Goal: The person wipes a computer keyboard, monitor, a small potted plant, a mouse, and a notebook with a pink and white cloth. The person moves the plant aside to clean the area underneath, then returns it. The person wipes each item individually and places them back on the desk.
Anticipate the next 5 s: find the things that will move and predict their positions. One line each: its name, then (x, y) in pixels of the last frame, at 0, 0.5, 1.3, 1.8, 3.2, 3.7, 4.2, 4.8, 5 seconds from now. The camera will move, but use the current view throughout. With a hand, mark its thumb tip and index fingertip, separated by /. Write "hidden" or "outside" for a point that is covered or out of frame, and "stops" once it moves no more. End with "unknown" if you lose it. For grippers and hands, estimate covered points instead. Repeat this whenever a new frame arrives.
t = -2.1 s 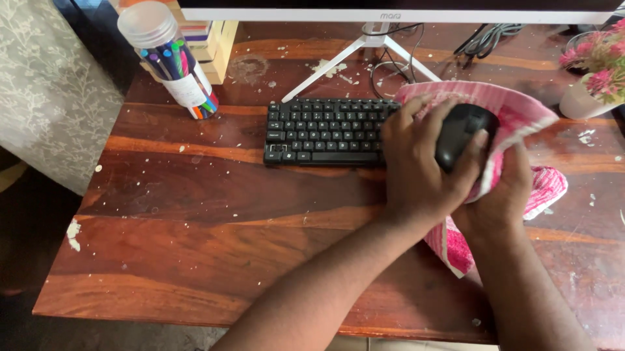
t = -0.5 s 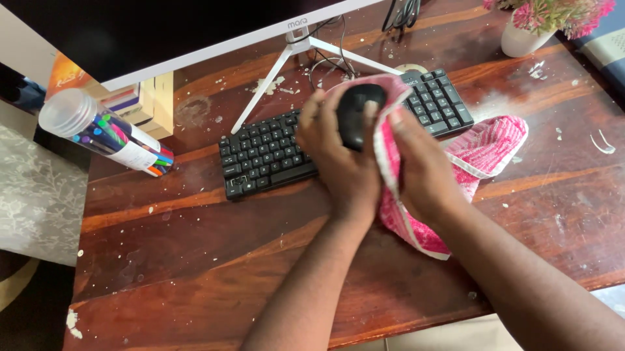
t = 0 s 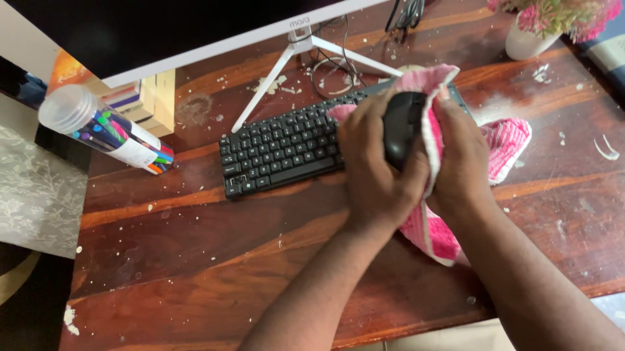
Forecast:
black computer mouse: (403, 129) (360, 123) (404, 125) (397, 128) (410, 136) (388, 129) (399, 129) (388, 121) (357, 115)
pink and white cloth: (432, 175) (449, 186) (438, 187) (434, 190) (440, 200) (431, 195) (436, 217) (425, 198) (414, 194)
left hand: (420, 131)/(386, 94) (366, 116)/(350, 90) (428, 157)/(380, 86) (413, 163)/(371, 86) (432, 177)/(382, 103) (409, 146)/(358, 94) (413, 148)/(389, 94) (421, 148)/(368, 83) (401, 134)/(333, 83)
right hand: (443, 101)/(414, 105) (396, 124)/(379, 130) (459, 101)/(434, 108) (446, 101)/(416, 123) (457, 95)/(431, 113) (432, 105)/(423, 122) (405, 118)/(403, 104) (436, 109)/(394, 117) (420, 114)/(383, 109)

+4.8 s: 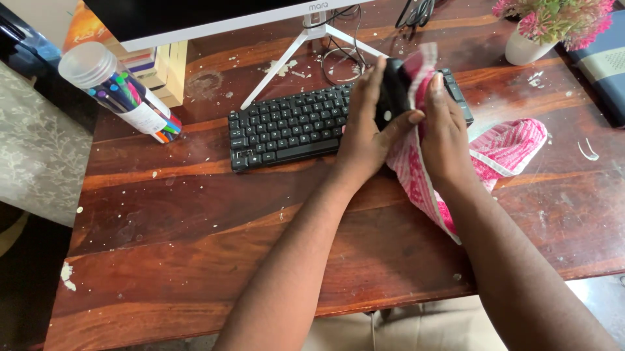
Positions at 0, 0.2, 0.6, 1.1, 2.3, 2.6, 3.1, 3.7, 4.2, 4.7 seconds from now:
black computer mouse: (394, 94) (366, 88) (407, 95) (389, 100) (348, 81) (389, 130) (320, 85) (386, 104) (413, 132) (361, 94)
pink and white cloth: (422, 164) (413, 161) (433, 169) (439, 121) (392, 173) (407, 165) (376, 167) (406, 200) (418, 197) (430, 166)
left hand: (421, 119)/(379, 59) (404, 108)/(347, 57) (428, 134)/(379, 53) (415, 128)/(367, 57) (368, 102)/(339, 58) (420, 144)/(387, 73) (343, 88)/(329, 72) (398, 124)/(357, 80) (430, 156)/(403, 87) (378, 111)/(351, 64)
right hand: (437, 82)/(399, 91) (423, 86)/(389, 84) (444, 75)/(424, 52) (469, 67)/(450, 48) (354, 151)/(350, 102) (414, 99)/(410, 54) (411, 111)/(358, 110) (459, 81)/(376, 93) (483, 77)/(411, 80) (448, 98)/(374, 80)

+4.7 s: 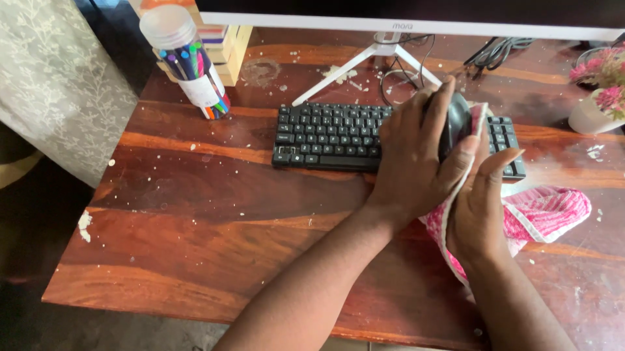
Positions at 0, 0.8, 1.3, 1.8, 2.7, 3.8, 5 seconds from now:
black computer mouse: (455, 125) (466, 139) (486, 154) (506, 179) (472, 147) (428, 119) (573, 166)
pink and white cloth: (503, 214) (517, 226) (531, 226) (490, 234) (527, 225) (457, 226) (472, 234)
left hand: (472, 146)/(451, 91) (493, 161)/(479, 106) (511, 189)/(499, 123) (526, 218)/(522, 150) (493, 168)/(480, 117) (413, 97)/(422, 68) (507, 259)/(524, 246)
right hand: (545, 152)/(464, 113) (516, 151)/(462, 129) (559, 140)/(492, 122) (605, 138)/(515, 133) (548, 141)/(482, 114) (458, 150)/(463, 129) (565, 173)/outside

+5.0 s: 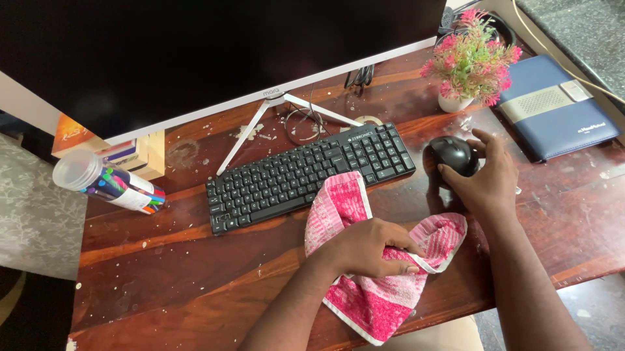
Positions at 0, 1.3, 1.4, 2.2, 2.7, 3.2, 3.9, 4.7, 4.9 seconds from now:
black computer mouse: (453, 157) (456, 178) stops
pink and white cloth: (377, 263) (371, 259) (371, 260) (381, 290) (345, 305) (407, 272) (581, 201) (611, 189) outside
blue notebook with grey strap: (551, 103) (556, 154) (560, 171) (565, 227) (455, 220) (284, 232) (315, 248) (318, 242) (321, 239)
left hand: (409, 274)/(421, 255) (404, 264)/(417, 246) (405, 265)/(416, 246) (372, 277)/(373, 255) (335, 272)/(334, 239) (244, 241)/(254, 223) (276, 242)/(283, 228) (279, 235)/(286, 224) (280, 232)/(290, 223)
right hand: (444, 171)/(478, 133) (531, 194)/(562, 171) (538, 210)/(570, 188) (416, 196)/(431, 172) (455, 241)/(445, 232) (370, 314)/(369, 276) (515, 190)/(536, 159) (558, 174)/(589, 155) (614, 247)/outside

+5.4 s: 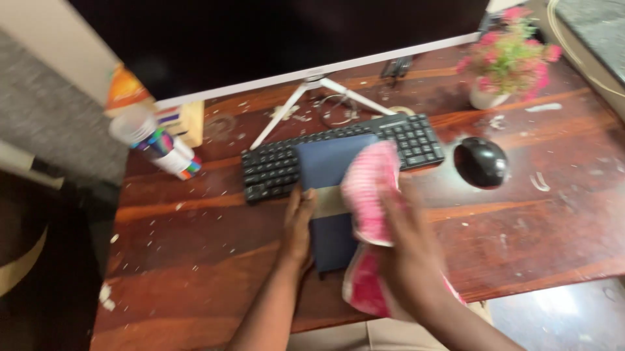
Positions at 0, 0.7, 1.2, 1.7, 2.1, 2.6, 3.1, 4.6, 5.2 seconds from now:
pink and white cloth: (379, 226) (343, 226) (366, 228) (357, 206) (389, 224) (431, 208) (427, 192) (436, 169) (423, 186)
blue notebook with grey strap: (342, 201) (320, 213) (332, 225) (314, 196) (332, 183) (387, 136) (377, 133) (357, 135) (337, 128)
left hand: (308, 194)/(318, 179) (300, 198)/(309, 178) (311, 212)/(317, 187) (268, 197)/(273, 174) (294, 183)/(279, 162) (407, 160)/(320, 125) (390, 157)/(325, 118) (378, 163)/(310, 118) (356, 153)/(286, 115)
right hand: (391, 239)/(384, 196) (320, 231)/(315, 186) (345, 205)/(345, 165) (354, 172)/(356, 143) (379, 159)/(362, 159) (397, 143)/(382, 139) (409, 143)/(397, 134) (407, 154)/(403, 138) (415, 155)/(413, 135)

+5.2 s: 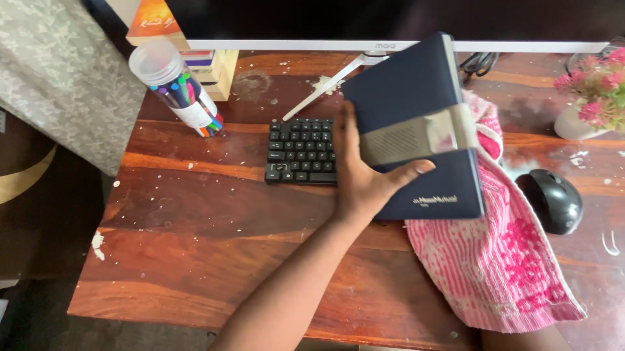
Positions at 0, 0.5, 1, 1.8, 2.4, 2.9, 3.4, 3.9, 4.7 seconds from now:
pink and white cloth: (498, 234) (533, 245) (510, 245) (486, 236) (526, 210) (525, 216) (478, 215) (470, 173) (499, 162)
blue notebook with grey strap: (414, 137) (462, 179) (442, 144) (434, 151) (568, 202) (505, 176) (431, 145) (414, 140) (471, 165)
left hand: (430, 175)/(352, 103) (460, 212)/(401, 123) (446, 174)/(383, 106) (425, 159)/(375, 103) (366, 153)/(316, 116) (366, 157)/(317, 119) (387, 124)/(388, 135) (397, 126)/(388, 130) (470, 193)/(453, 121)
right hand: (492, 189)/(491, 161) (496, 190)/(498, 161) (498, 194)/(504, 161) (472, 177)/(490, 130) (529, 173)/(535, 168) (531, 179)/(535, 170) (488, 159)/(491, 145) (454, 186)/(482, 153) (476, 168)/(493, 122)

